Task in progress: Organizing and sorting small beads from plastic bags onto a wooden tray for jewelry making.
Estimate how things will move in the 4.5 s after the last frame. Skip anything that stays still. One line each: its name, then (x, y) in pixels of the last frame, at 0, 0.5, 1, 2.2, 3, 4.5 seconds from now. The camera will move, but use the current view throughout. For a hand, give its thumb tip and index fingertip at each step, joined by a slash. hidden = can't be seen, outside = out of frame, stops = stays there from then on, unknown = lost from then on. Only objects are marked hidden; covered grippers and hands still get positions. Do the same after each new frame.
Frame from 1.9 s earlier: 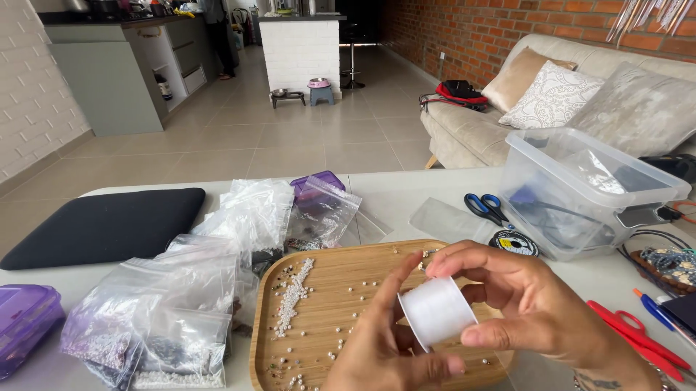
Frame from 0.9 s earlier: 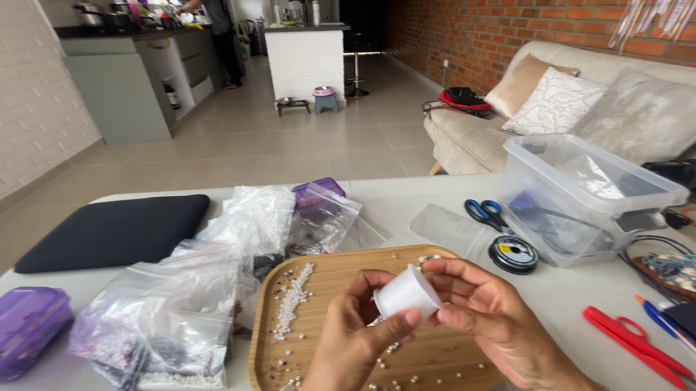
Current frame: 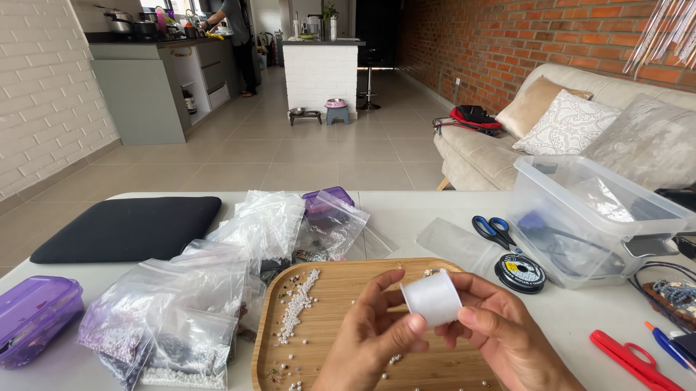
white spool of clear beading thread: (432, 300) (432, 291) (448, 293) (546, 236) (624, 327) (403, 282)
left hand: (417, 320)/(406, 274) (429, 333)/(406, 302) (413, 318)/(411, 321) (255, 245)/(269, 251) (316, 266)/(317, 276) (353, 278)/(352, 291)
right hand: (464, 311)/(434, 280) (457, 313)/(443, 280) (475, 311)/(470, 276) (578, 244)/(550, 232) (634, 282)/(571, 286) (420, 293)/(388, 267)

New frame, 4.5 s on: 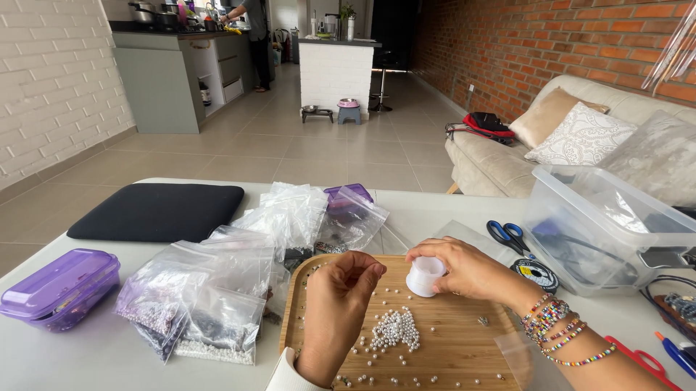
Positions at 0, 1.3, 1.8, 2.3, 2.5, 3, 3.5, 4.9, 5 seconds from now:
left hand: (381, 268)/(380, 279) (378, 274)/(380, 270) (377, 268)/(377, 261) (429, 325)/(421, 298) (423, 338)/(418, 311) (388, 301)/(401, 293) (421, 327)/(413, 302) (419, 315)/(415, 318) (414, 313)/(414, 316)
right hand: (438, 288)/(408, 262) (446, 310)/(456, 323) (448, 321)/(450, 317) (444, 326)/(450, 333) (441, 320)/(443, 328) (437, 323)/(438, 327) (434, 321)/(439, 325) (426, 323)/(414, 295) (429, 319)/(414, 305)

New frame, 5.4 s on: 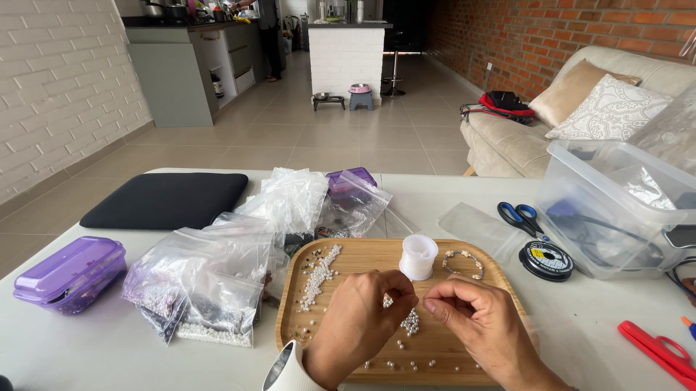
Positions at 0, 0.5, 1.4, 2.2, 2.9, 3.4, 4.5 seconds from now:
left hand: (409, 298)/(408, 307) (423, 316)/(412, 272) (404, 289)/(404, 290) (426, 278)/(423, 285) (430, 285)/(427, 292) stops
right hand: (427, 304)/(427, 308) (448, 290)/(444, 289) (449, 291)/(445, 293) (441, 291)/(441, 293) stops

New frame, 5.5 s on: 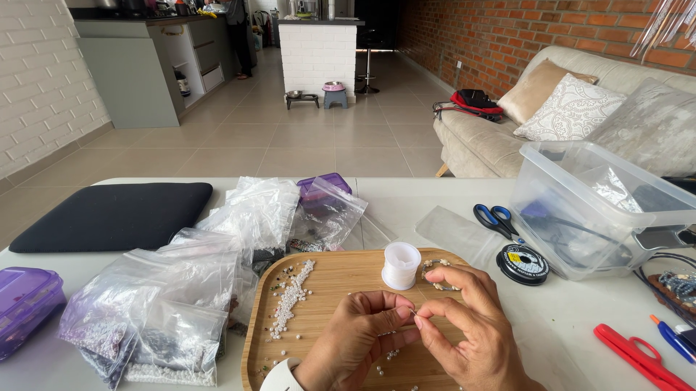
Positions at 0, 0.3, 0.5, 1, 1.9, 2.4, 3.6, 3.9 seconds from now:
right hand: (423, 313)/(421, 315) (423, 314)/(422, 318) (423, 315)/(421, 319) (413, 314)/(417, 313) (445, 290)/(433, 278) (423, 316)/(418, 317) (429, 309)/(429, 313) (422, 312)/(419, 313)

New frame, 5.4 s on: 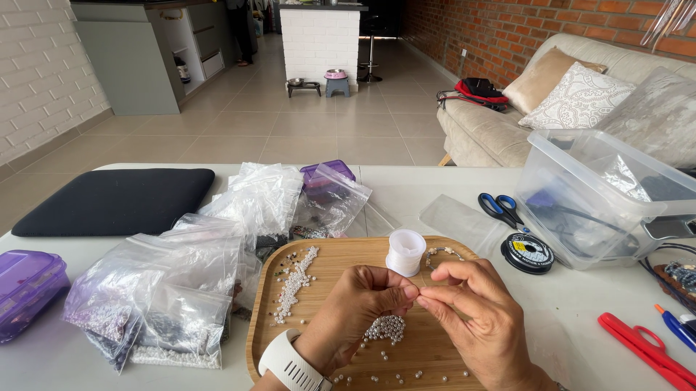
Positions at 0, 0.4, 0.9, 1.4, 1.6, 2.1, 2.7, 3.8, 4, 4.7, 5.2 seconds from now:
left hand: (417, 292)/(415, 294) (419, 292)/(419, 296) (421, 292)/(417, 305) (429, 351)/(435, 358) (426, 362)/(431, 368) (411, 357)/(414, 362) (407, 279)/(402, 289) (403, 289)/(403, 291) (391, 288)/(393, 278) (344, 280)/(355, 283) (357, 283)/(361, 286)
right hand: (424, 294)/(423, 289) (416, 303)/(420, 293) (428, 305)/(432, 307) (428, 305)/(423, 309) (432, 298)/(424, 289) (419, 266)/(402, 265) (415, 321)/(401, 310) (418, 298)/(410, 298) (427, 291)/(424, 290) (441, 271)/(442, 273) (431, 285)/(431, 279)

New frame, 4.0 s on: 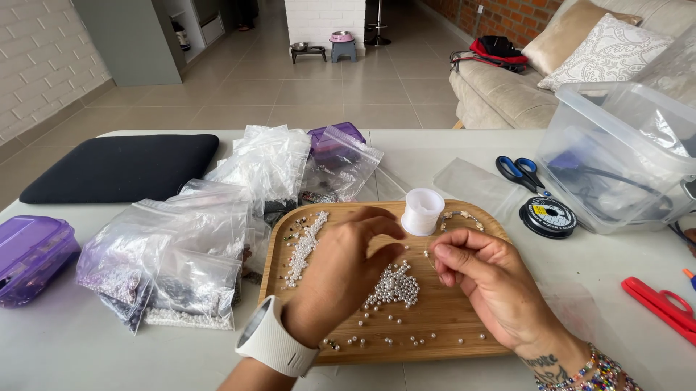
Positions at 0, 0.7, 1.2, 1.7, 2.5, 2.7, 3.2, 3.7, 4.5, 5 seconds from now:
left hand: (402, 249)/(404, 239) (352, 244)/(364, 246) (367, 246)/(370, 249) (422, 261)/(418, 262) (425, 265)/(417, 264) (428, 262)/(420, 266) (439, 269)/(430, 271) (413, 239)/(410, 246) (376, 256)/(372, 261) (369, 259)/(377, 259)
right hand: (440, 253)/(436, 251) (455, 232)/(456, 235) (444, 247)/(445, 241) (442, 268)/(439, 271) (437, 265)/(435, 266) (436, 263)/(433, 261) (445, 266)/(433, 260) (435, 271)/(427, 265) (443, 253)/(435, 262) (453, 244)/(443, 250)

